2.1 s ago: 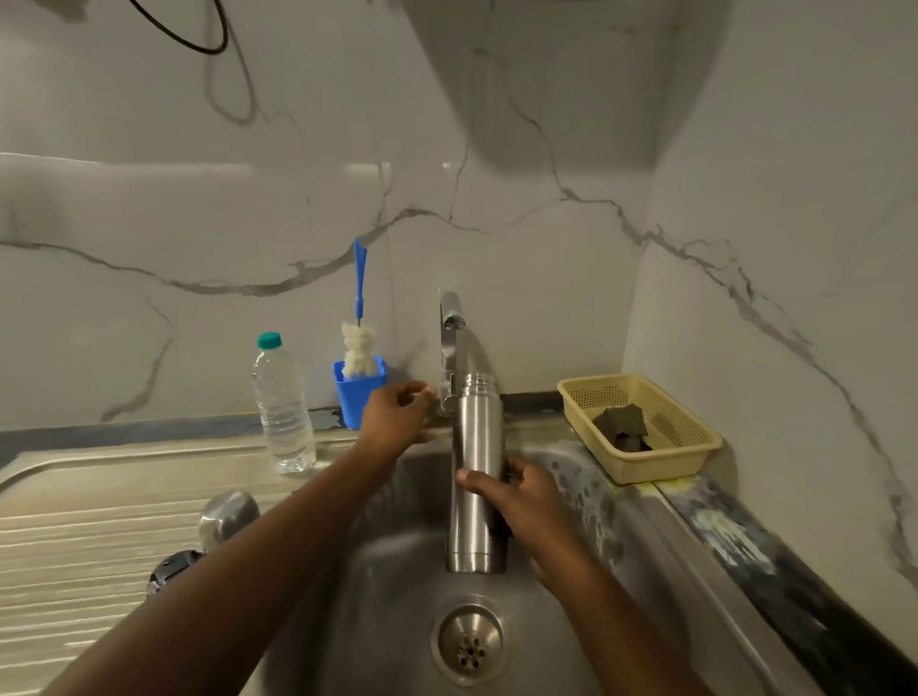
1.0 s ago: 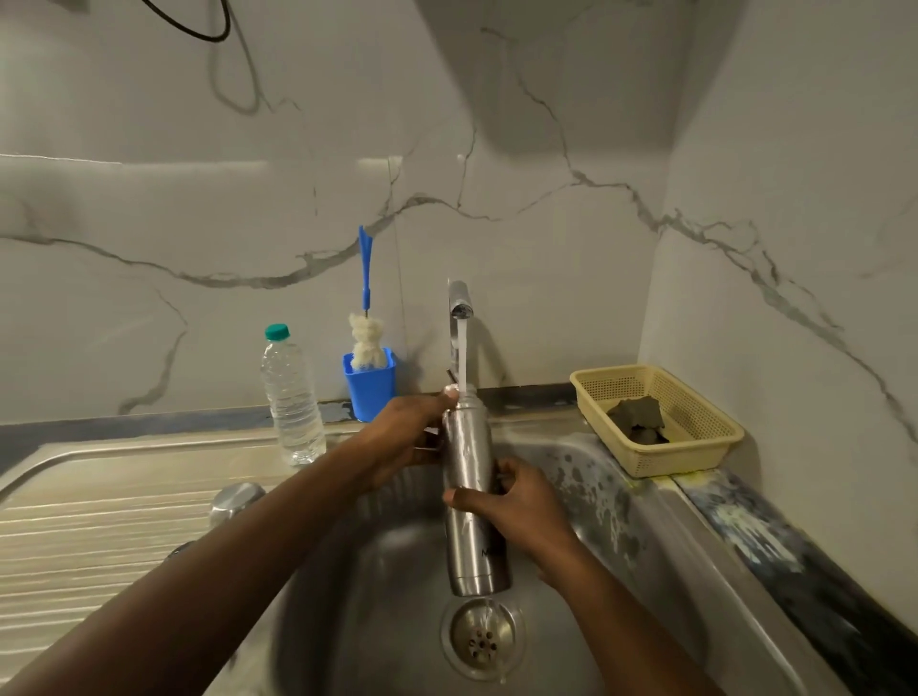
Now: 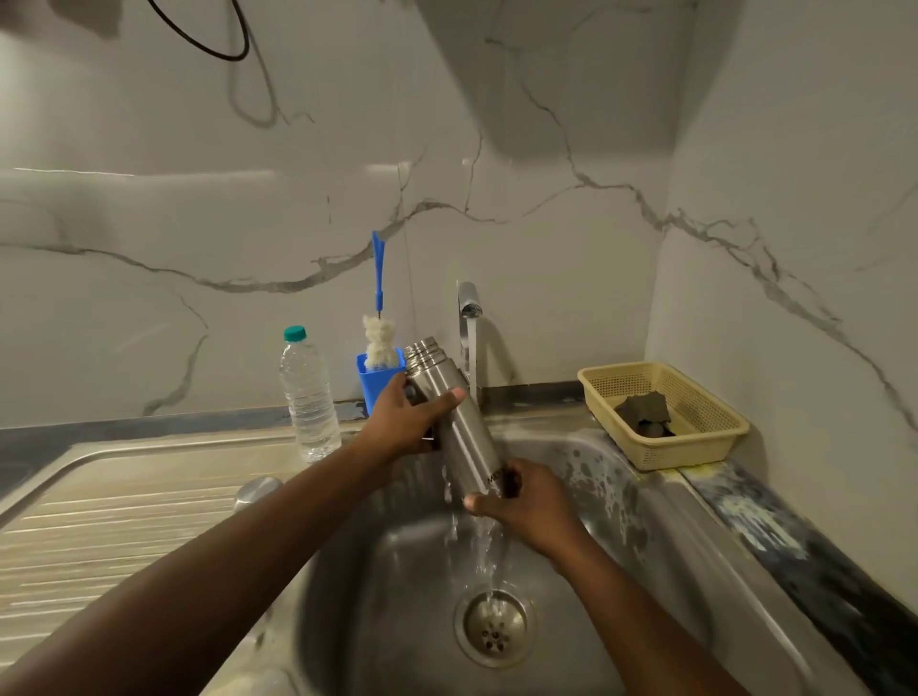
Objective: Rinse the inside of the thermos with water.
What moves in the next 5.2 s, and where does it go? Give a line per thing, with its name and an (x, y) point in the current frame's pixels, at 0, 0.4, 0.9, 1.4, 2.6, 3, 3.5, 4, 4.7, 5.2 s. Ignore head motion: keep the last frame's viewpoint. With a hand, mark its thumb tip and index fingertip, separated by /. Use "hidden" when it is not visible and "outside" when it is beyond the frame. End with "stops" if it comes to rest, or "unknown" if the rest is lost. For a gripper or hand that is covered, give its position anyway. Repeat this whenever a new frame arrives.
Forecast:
stainless steel thermos: (459, 420) (459, 421) (481, 430) (462, 430) (473, 470) (478, 482) (477, 479) (445, 424) stops
left hand: (460, 391)/(430, 375) (464, 394)/(431, 373) (504, 462)/(477, 426) (478, 413)/(459, 409) (464, 374)/(467, 395) (481, 389)/(474, 397) (477, 387)/(472, 402) (419, 348)/(411, 351) (404, 351)/(386, 346) (401, 352)/(385, 349)
right hand: (466, 499)/(483, 469) (467, 477)/(482, 438) (471, 467)/(486, 448) (477, 450)/(471, 441) (451, 514)/(479, 461) (461, 524)/(477, 473) (465, 514)/(473, 471) (488, 481)/(480, 481) (491, 467)/(483, 465) (486, 464)/(481, 464)

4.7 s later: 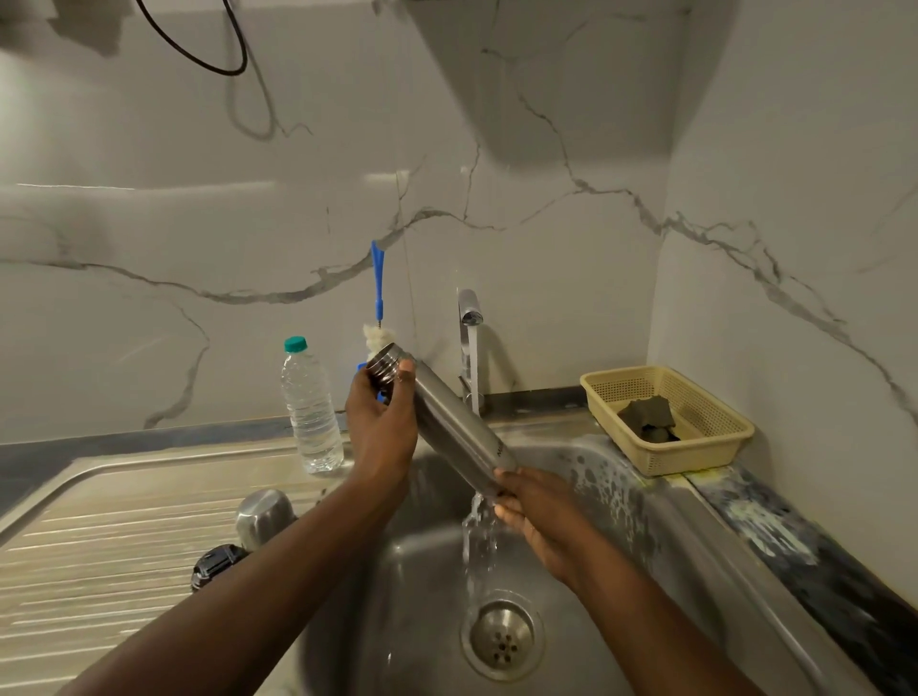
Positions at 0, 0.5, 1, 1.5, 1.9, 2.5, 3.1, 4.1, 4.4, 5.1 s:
stainless steel thermos: (446, 423) (445, 426) (492, 504) (487, 512) (485, 516) (479, 501) (469, 458) (488, 501) (495, 505) (491, 517)
left hand: (405, 360)/(387, 355) (402, 362)/(386, 358) (481, 412)/(482, 420) (480, 407)/(486, 430) (476, 403)/(474, 427) (483, 411)/(476, 420) (454, 392)/(440, 390) (485, 394)/(487, 416) (483, 396)/(480, 419) (454, 428)/(460, 442)
right hand: (495, 475)/(487, 473) (490, 473)/(485, 472) (462, 503)/(484, 463) (461, 504)/(481, 467) (455, 506)/(475, 467) (458, 488)/(474, 461) (462, 516)/(485, 481) (474, 532)/(483, 502) (464, 510)/(489, 468) (462, 527)/(483, 476)

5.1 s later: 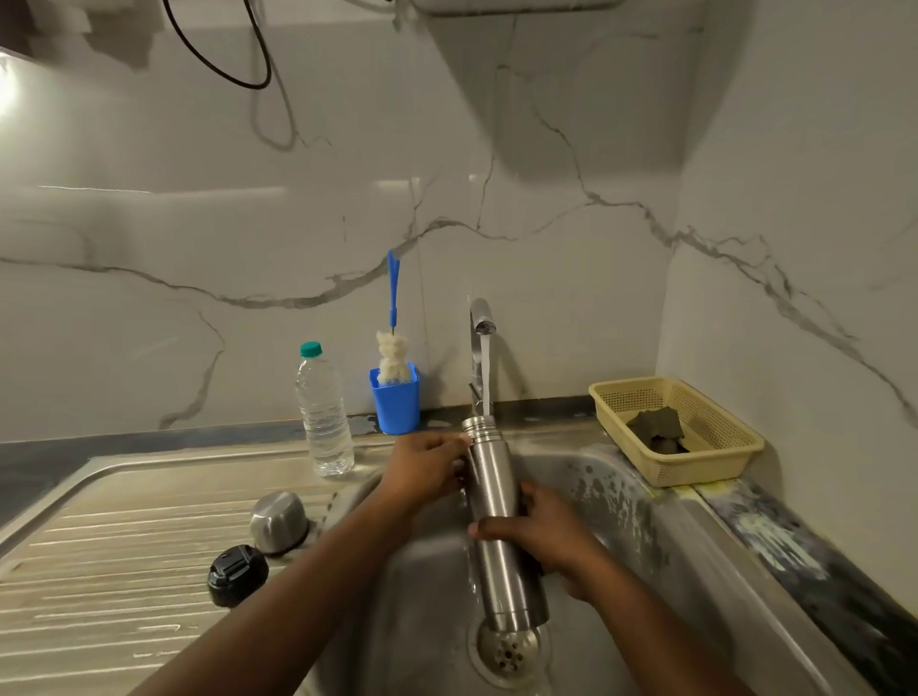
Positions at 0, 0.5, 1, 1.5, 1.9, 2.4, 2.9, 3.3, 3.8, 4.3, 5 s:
stainless steel thermos: (501, 524) (513, 519) (508, 552) (527, 489) (534, 506) (505, 520) (514, 488) (522, 496) (537, 457) (528, 486) (538, 472)
left hand: (465, 436)/(470, 449) (420, 483)/(428, 483) (402, 484)/(400, 481) (403, 488)/(404, 488) (403, 486)/(404, 482) (402, 486)/(401, 479) (402, 487)/(402, 480) (392, 485)/(384, 479) (393, 489)/(388, 484) (408, 453)/(406, 440) (479, 404)/(495, 399)
right hand: (472, 534)/(493, 483) (484, 538)/(511, 483) (528, 586)/(507, 529) (532, 505)/(503, 465) (506, 529)/(539, 460) (482, 539)/(509, 464) (489, 509)/(525, 446) (539, 524)/(514, 466) (542, 477)/(503, 434) (534, 529)/(544, 447) (526, 517)/(552, 448)

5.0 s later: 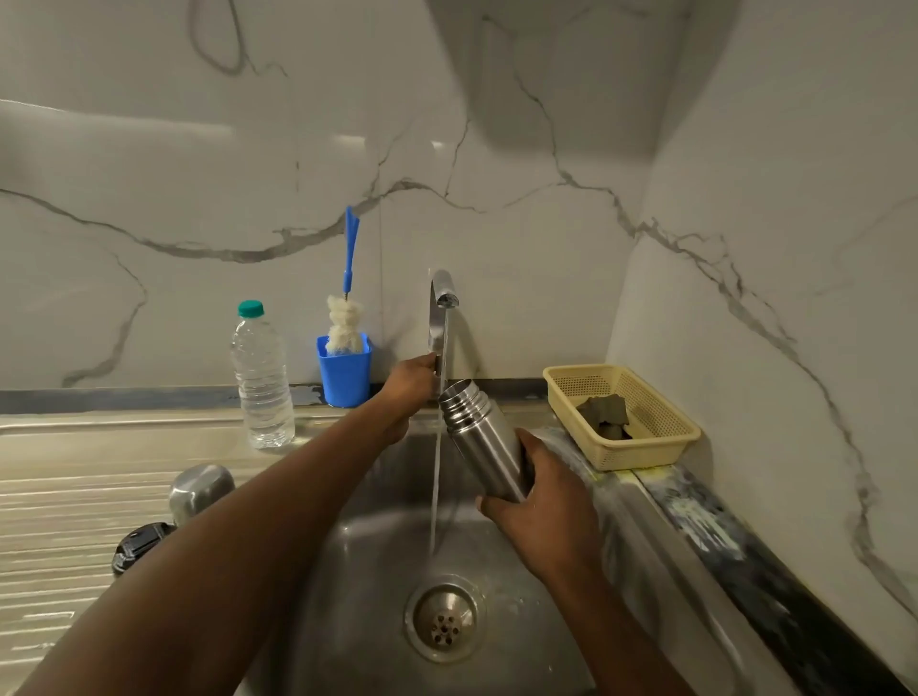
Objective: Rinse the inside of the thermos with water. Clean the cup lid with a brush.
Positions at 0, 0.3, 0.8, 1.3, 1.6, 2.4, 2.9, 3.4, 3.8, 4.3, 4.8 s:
stainless steel thermos: (492, 452) (487, 461) (485, 485) (359, 404) (154, 356) (22, 436) (35, 435) (19, 436) stops
black thermos lid: (142, 550) (142, 550) (142, 550) (142, 550) (142, 550) (142, 550) (142, 550) (148, 553) (198, 511) (362, 479) (345, 476)
left hand: (435, 379)/(452, 376) (430, 364)/(431, 352) (467, 513)/(456, 476) (362, 457)/(354, 440) (192, 428)/(171, 386) (85, 482)/(16, 456) (90, 493)/(6, 457) (195, 577)/(152, 523) (249, 538)/(226, 492) (399, 505)/(383, 463) (378, 499)/(355, 460)
right hand: (476, 497)/(507, 428) (489, 500)/(508, 426) (491, 515)/(479, 453) (468, 496)/(476, 430) (449, 525)/(445, 459) (440, 544)/(431, 485) (440, 548)/(432, 491) (441, 549)/(432, 497) (437, 546)/(427, 498) (449, 494)/(448, 462) (319, 274)/(357, 285)

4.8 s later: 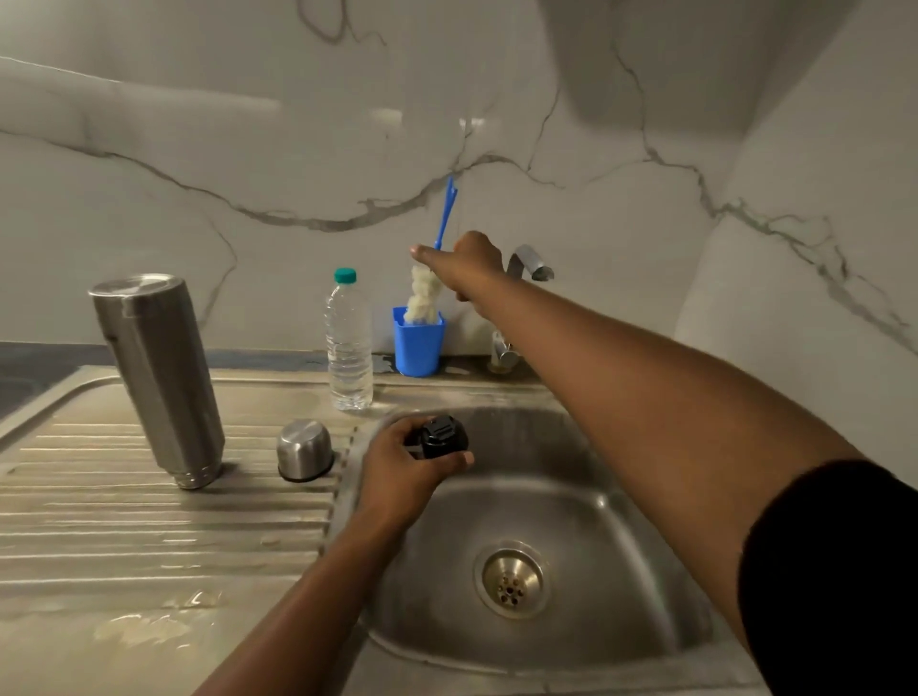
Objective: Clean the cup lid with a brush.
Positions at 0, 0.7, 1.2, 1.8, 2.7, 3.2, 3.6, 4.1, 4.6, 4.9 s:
black thermos lid: (442, 438) (441, 432) (419, 424) (433, 428) (413, 419) (436, 425) (435, 422) (422, 415) (420, 415) (408, 415)
blue and white bottle brush: (427, 274) (460, 214) (565, 370) (563, 408) (566, 411) (543, 413) (552, 408) (561, 411) (554, 408) (569, 409)
left hand: (471, 461)/(449, 424) (464, 451)/(434, 420) (440, 439)/(415, 406) (458, 440)/(428, 403) (435, 432)/(422, 414) (439, 423)/(437, 415) (437, 420)/(438, 417) (427, 415)/(433, 414) (423, 414)/(431, 412) (405, 400)/(415, 405)
right hand: (414, 244)/(445, 257) (468, 186)/(472, 198) (605, 361)/(585, 362) (607, 402)/(585, 404) (614, 404)/(590, 408) (595, 409)/(572, 412) (605, 405)/(580, 407) (611, 404)/(586, 407) (604, 404)/(578, 406) (619, 402)/(594, 406)

